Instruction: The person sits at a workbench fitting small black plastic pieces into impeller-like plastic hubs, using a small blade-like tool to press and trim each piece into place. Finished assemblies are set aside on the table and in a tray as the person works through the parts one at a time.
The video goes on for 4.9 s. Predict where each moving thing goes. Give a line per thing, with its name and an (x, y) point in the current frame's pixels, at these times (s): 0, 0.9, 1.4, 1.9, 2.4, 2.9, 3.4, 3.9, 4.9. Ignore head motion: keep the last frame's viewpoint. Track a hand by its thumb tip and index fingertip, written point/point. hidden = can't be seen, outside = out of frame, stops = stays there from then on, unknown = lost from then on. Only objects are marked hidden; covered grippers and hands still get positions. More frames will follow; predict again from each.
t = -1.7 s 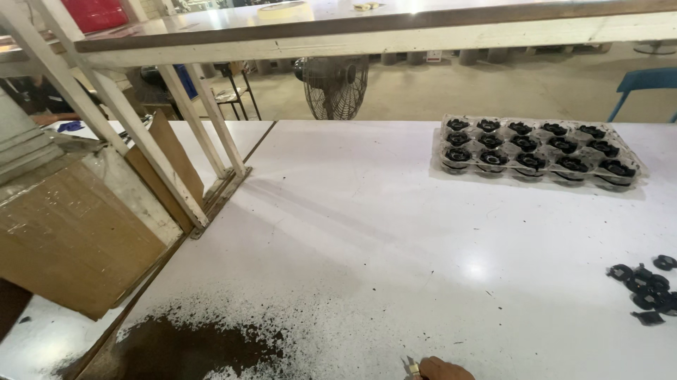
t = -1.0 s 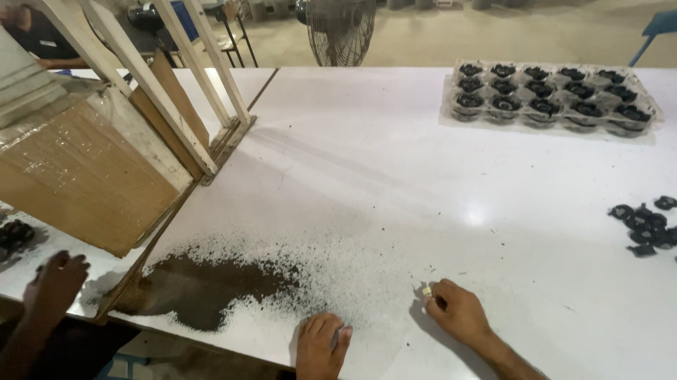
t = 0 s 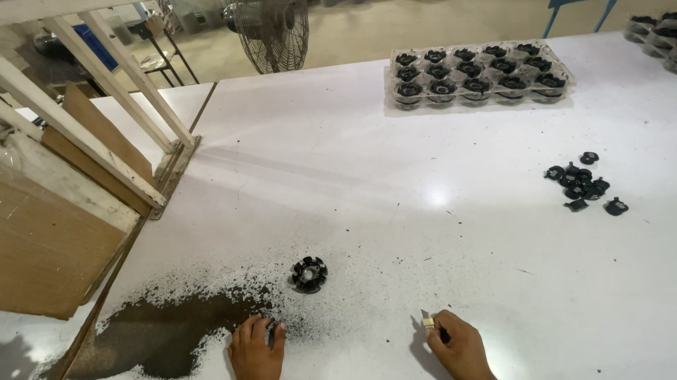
small blade with tape-wrapped handle: (427, 321) (430, 321) (430, 320) (432, 323) (437, 320) (439, 325) (432, 330) (426, 332) (424, 342)
black spoked hub with metal centre: (309, 274) (309, 274) (309, 274) (309, 274) (314, 273) (341, 302) (407, 342) (404, 341) (404, 337)
left hand: (284, 322)/(269, 318) (279, 320)/(267, 319) (278, 321)/(267, 322) (279, 324)/(266, 321) (335, 293)/(296, 247) (359, 331)/(327, 280) (416, 379)/(396, 321) (406, 332)/(399, 330) (406, 339)/(402, 327)
right hand: (430, 332)/(441, 336) (431, 330)/(441, 337) (430, 329)/(439, 334) (433, 330)/(437, 331) (438, 326)/(441, 327) (438, 331)/(445, 328) (430, 337)/(440, 326) (421, 335)/(427, 326) (422, 346)/(424, 333)

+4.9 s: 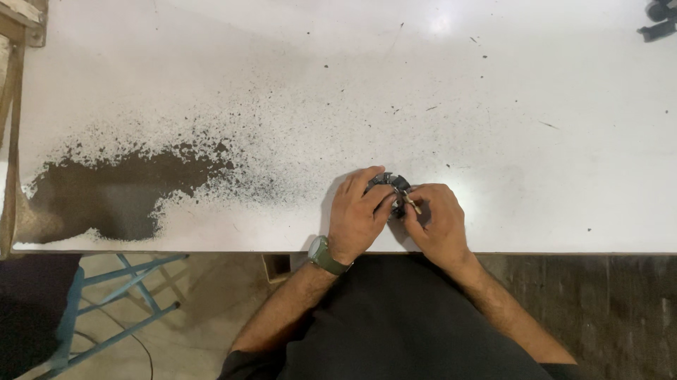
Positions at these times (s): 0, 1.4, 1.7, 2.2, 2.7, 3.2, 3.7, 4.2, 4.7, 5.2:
small blade with tape-wrapped handle: (410, 203) (413, 199) (405, 196) (401, 195) (408, 205) (413, 190) (405, 190) (405, 190) (407, 203) (404, 204)
left hand: (391, 200)/(389, 189) (392, 195)/(388, 185) (392, 196)/(388, 186) (389, 197)/(387, 187) (388, 195)/(386, 187) (366, 189)/(362, 164) (373, 191)/(375, 177) (373, 189)/(376, 180) (379, 187)/(379, 179) (376, 196)/(379, 184)
right hand: (408, 206)/(412, 195) (409, 203)/(413, 192) (406, 203)/(406, 192) (406, 205)/(406, 193) (406, 208)/(406, 200) (409, 192)/(413, 185) (401, 197)/(408, 189) (401, 195)/(407, 186) (398, 204)/(403, 194) (397, 207)/(398, 196)

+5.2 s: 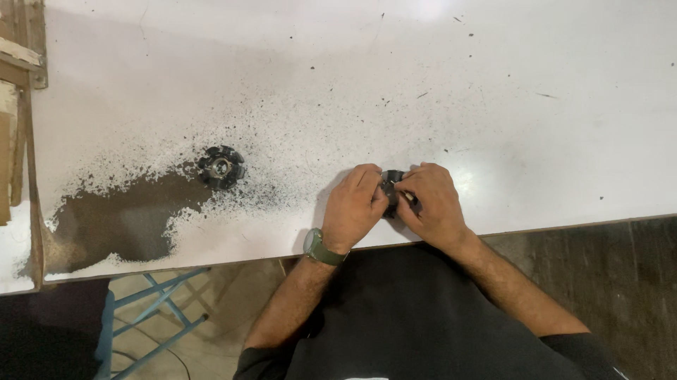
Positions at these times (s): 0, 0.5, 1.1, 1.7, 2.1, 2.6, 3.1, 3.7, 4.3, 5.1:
small blade with tape-wrapped handle: (406, 194) (404, 194) (397, 186) (454, 154) (438, 174) (409, 181) (403, 179) (407, 198) (402, 195) (403, 189)
black spoked hub with metal centre: (391, 194) (393, 195) (395, 194) (472, 135) (477, 132) stops
black spoked hub with metal centre: (221, 167) (221, 167) (221, 167) (227, 169) (346, 198) (384, 190) stops
left hand: (378, 189)/(379, 178) (384, 193)/(383, 182) (383, 190)/(383, 182) (255, 172)/(194, 151) (369, 215)/(338, 158) (388, 185)/(377, 180) (385, 197)/(377, 182) (384, 196)/(381, 187) stops
right hand: (400, 198)/(399, 187) (400, 198)/(400, 188) (399, 197)/(398, 190) (457, 163)/(465, 154) (439, 180)/(446, 169) (409, 188)/(414, 178) (401, 185)/(404, 175) (404, 202)/(402, 190) stops

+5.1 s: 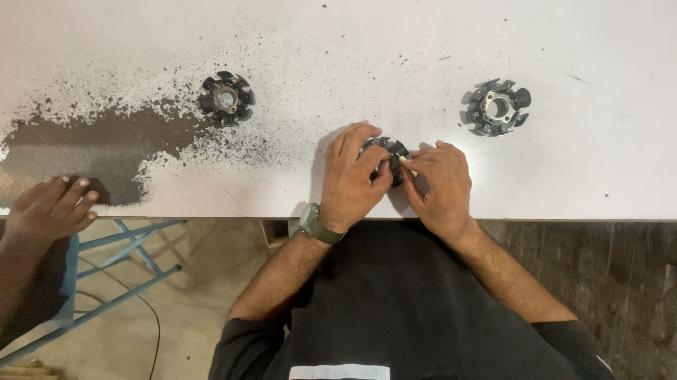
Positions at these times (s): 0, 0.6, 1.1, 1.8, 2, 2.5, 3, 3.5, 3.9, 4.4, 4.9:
small blade with tape-wrapped handle: (405, 161) (403, 163) (408, 162) (422, 156) (413, 151) (412, 152) (414, 149) (406, 154) (403, 154) (404, 154) (400, 166)
left hand: (384, 163)/(384, 158) (389, 165)/(385, 160) (388, 161)/(385, 150) (364, 151)/(355, 136) (383, 159)/(381, 138) (376, 155)/(375, 138) (389, 156)/(385, 139) (385, 134)/(381, 134) (370, 154)/(371, 145) (378, 160)/(380, 150) (374, 159)/(373, 150)
right hand: (403, 171)/(406, 162) (402, 168)/(406, 163) (403, 168)/(409, 160) (420, 160)/(428, 154) (410, 155)/(418, 147) (407, 157)/(414, 150) (410, 154)/(420, 147) (402, 160)/(409, 151) (397, 160)/(403, 153) (399, 160)/(405, 152) (394, 172)/(399, 160)

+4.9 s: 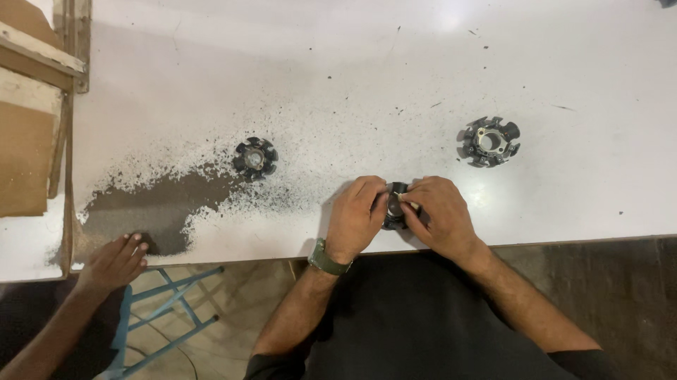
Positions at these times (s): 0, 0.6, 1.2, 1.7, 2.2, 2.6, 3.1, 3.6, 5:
small blade with tape-wrapped handle: (408, 202) (412, 200) (439, 175) (440, 168) (426, 188) (415, 200) (407, 200) (403, 200) (413, 186)
black spoked hub with metal centre: (394, 206) (397, 207) (404, 206) (413, 195) (403, 203) (390, 208) (390, 206) (389, 207) (398, 202)
left hand: (384, 197)/(383, 189) (388, 203)/(384, 194) (402, 196)/(394, 188) (388, 206)/(382, 199) (391, 211)/(383, 204) (383, 217)/(375, 206) (383, 217)/(376, 206) (382, 216)/(376, 205) (356, 230)/(354, 209)
right hand: (404, 208)/(406, 196) (410, 206)/(408, 195) (433, 180)/(436, 167) (435, 174)/(436, 165) (424, 193)/(427, 182) (413, 203)/(418, 198) (408, 204)/(410, 200) (405, 205)/(407, 205) (416, 193)/(416, 188)

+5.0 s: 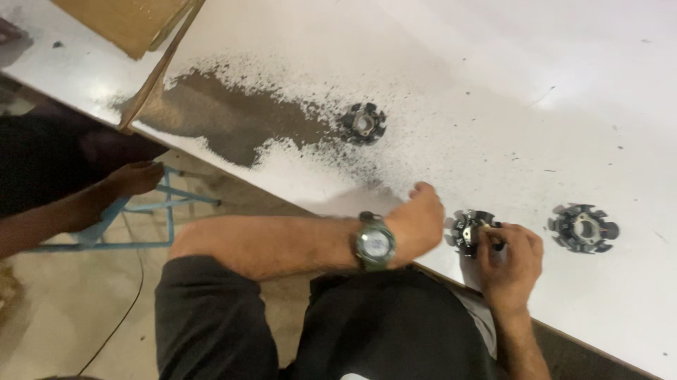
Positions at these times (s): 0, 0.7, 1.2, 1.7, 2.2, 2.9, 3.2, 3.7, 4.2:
small blade with tape-wrapped handle: (487, 228) hidden hidden hidden (479, 219) (605, 223) (612, 217) (426, 231) (490, 218)
black spoked hub with metal centre: (474, 233) hidden hidden hidden (477, 220) (595, 217) (604, 219) stops
black spoked hub with metal centre: (363, 123) (363, 123) (363, 123) (363, 123) (363, 123) (363, 123) (363, 123) (375, 135) (400, 161)
left hand: (409, 237)/(416, 217) (370, 187)/(364, 186) (371, 187)/(366, 186) (369, 183)/(364, 181) (361, 172)/(356, 168) (362, 182)/(356, 178) (364, 173)/(358, 163) (392, 154)/(368, 98) (408, 185)/(393, 128)

